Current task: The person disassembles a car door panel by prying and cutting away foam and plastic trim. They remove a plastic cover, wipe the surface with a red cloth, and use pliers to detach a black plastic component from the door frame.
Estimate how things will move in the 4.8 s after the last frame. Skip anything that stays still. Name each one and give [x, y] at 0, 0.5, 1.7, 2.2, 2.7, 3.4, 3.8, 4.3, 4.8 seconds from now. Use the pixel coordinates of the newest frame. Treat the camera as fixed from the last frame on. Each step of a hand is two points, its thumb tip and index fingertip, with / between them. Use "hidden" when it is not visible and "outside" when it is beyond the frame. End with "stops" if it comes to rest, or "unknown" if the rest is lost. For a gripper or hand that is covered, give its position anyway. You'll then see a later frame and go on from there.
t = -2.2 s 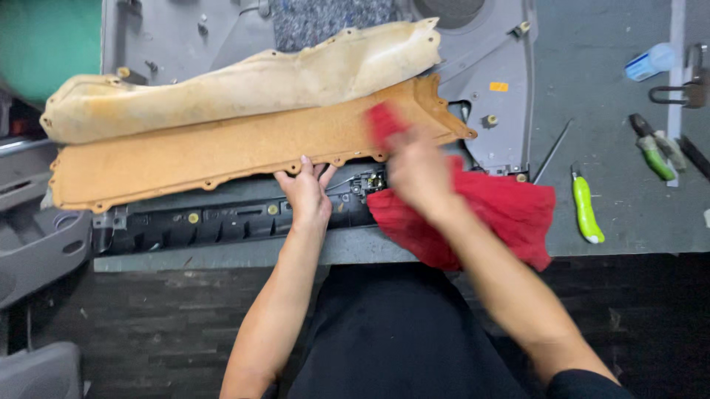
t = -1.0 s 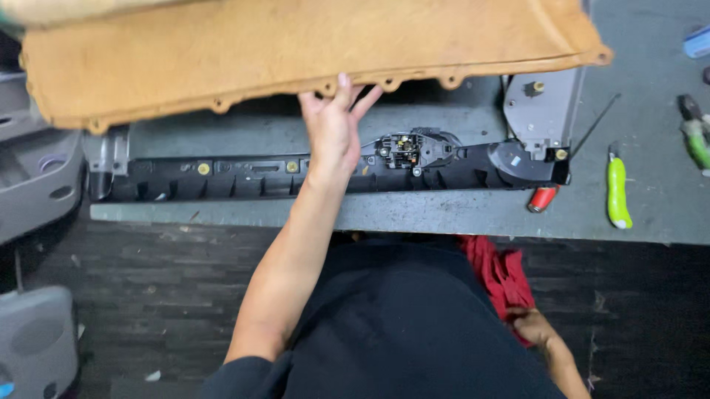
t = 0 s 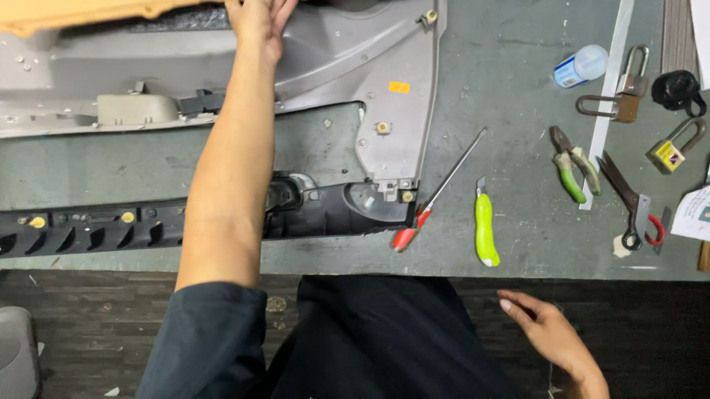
tan trim board with peeled cream foam cover: [100, 11] hidden hidden hidden hidden [305, 10] [305, 10] [305, 10] hidden
green-handled pliers: [571, 162] [571, 162] [439, 168] [396, 180] [391, 182] [399, 178] [390, 167] [395, 174] [414, 175]
gray car door panel with black trim strip: [200, 122] [200, 122] [201, 187] [185, 191] [187, 204] [191, 208] stops
left hand: outside [277, 94]/[278, 83] [229, 190]/[225, 177] [240, 195]/[235, 179] [277, 211]/[261, 177] [275, 209]/[263, 181] stops
right hand: [506, 307]/[500, 294] [483, 224]/[499, 198] [440, 165]/[451, 184] [396, 177]/[411, 205] [386, 178]/[405, 209] [391, 173]/[417, 201] [412, 172]/[401, 141] [423, 172]/[404, 143] [428, 192]/[437, 165]

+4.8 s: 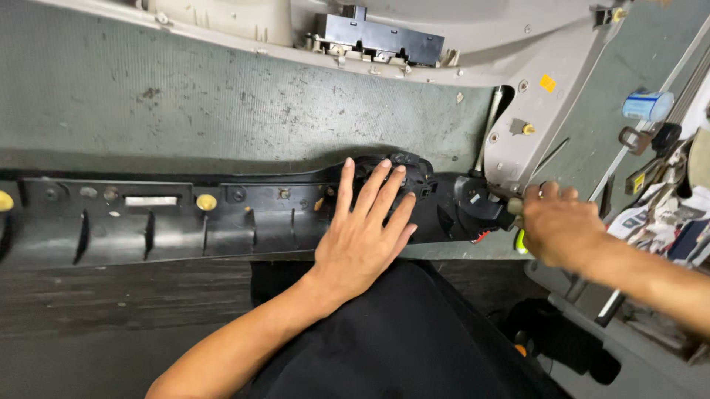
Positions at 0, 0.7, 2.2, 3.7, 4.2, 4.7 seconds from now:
green-handled pliers: [515, 204] [530, 213] [517, 198] [525, 198] [530, 214] [501, 224]
left hand: [413, 229]/[410, 194] [404, 228]/[408, 199] [402, 227]/[409, 197] [401, 229]/[413, 196] [400, 231]/[415, 196] [353, 200]/[373, 162]
right hand: [527, 227]/[538, 201] [519, 211]/[517, 231] [546, 221]/[544, 184] [566, 215]/[560, 194] [519, 214]/[523, 233] [499, 227]/[492, 236]

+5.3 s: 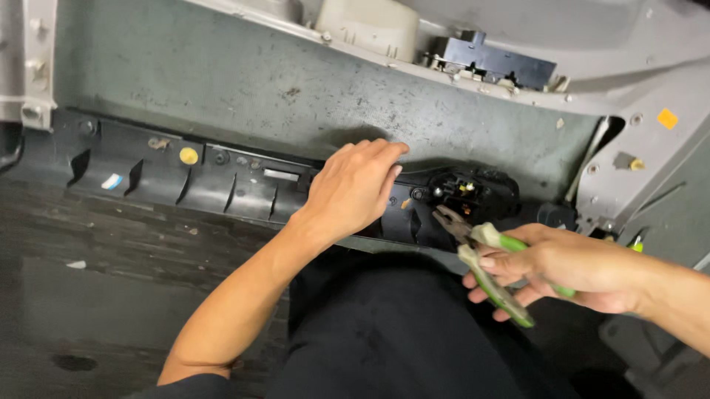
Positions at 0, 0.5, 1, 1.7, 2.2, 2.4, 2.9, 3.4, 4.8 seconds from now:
green-handled pliers: [483, 247] [444, 218] [445, 210] [441, 201] [435, 206] [434, 203] [446, 209] [441, 195] [486, 250]
gray car door panel with black trim strip: [305, 191] [283, 184] [263, 184] [261, 183] [259, 185] [261, 185] [260, 185] [257, 184] [296, 167]
left hand: [393, 164]/[402, 144] [372, 172]/[375, 153] [352, 182]/[358, 152] [349, 177]/[356, 148] [349, 178]/[356, 147] [349, 179]/[356, 150] [348, 179]/[354, 148] [348, 177]/[355, 147] [398, 170]/[403, 169]
right hand: [476, 253]/[468, 266] [437, 215]/[433, 237] [442, 196]/[431, 231] [458, 219]/[470, 176] [439, 185]/[427, 225] [435, 181]/[418, 222] [444, 218]/[473, 215] [455, 200]/[484, 170] [491, 257]/[463, 245]

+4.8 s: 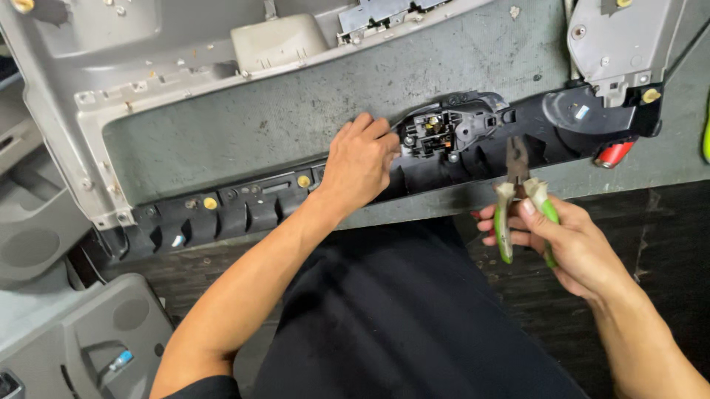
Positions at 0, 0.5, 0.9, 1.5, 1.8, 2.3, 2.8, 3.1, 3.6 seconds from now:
green-handled pliers: [520, 194] [454, 181] [413, 182] [394, 180] [399, 170] [385, 173] [396, 189] [370, 185] [397, 183]
gray car door panel with black trim strip: [294, 194] [298, 183] [249, 207] [197, 213] [202, 213] [177, 219] [187, 220] [187, 218] [176, 223]
left hand: [391, 157]/[392, 154] [306, 139]/[292, 138] [196, 186]/[184, 182] [118, 197]/[72, 187] [122, 200]/[91, 187] [115, 197]/[89, 190] [121, 198]/[101, 193] [119, 202]/[100, 194] [113, 197]/[98, 193]
right hand: [525, 200]/[495, 199] [454, 180]/[447, 199] [401, 173]/[425, 206] [380, 174]/[410, 205] [383, 180]/[423, 185] [415, 185]/[382, 140] [386, 189]/[405, 214] [362, 184]/[381, 215] [384, 187]/[416, 206]

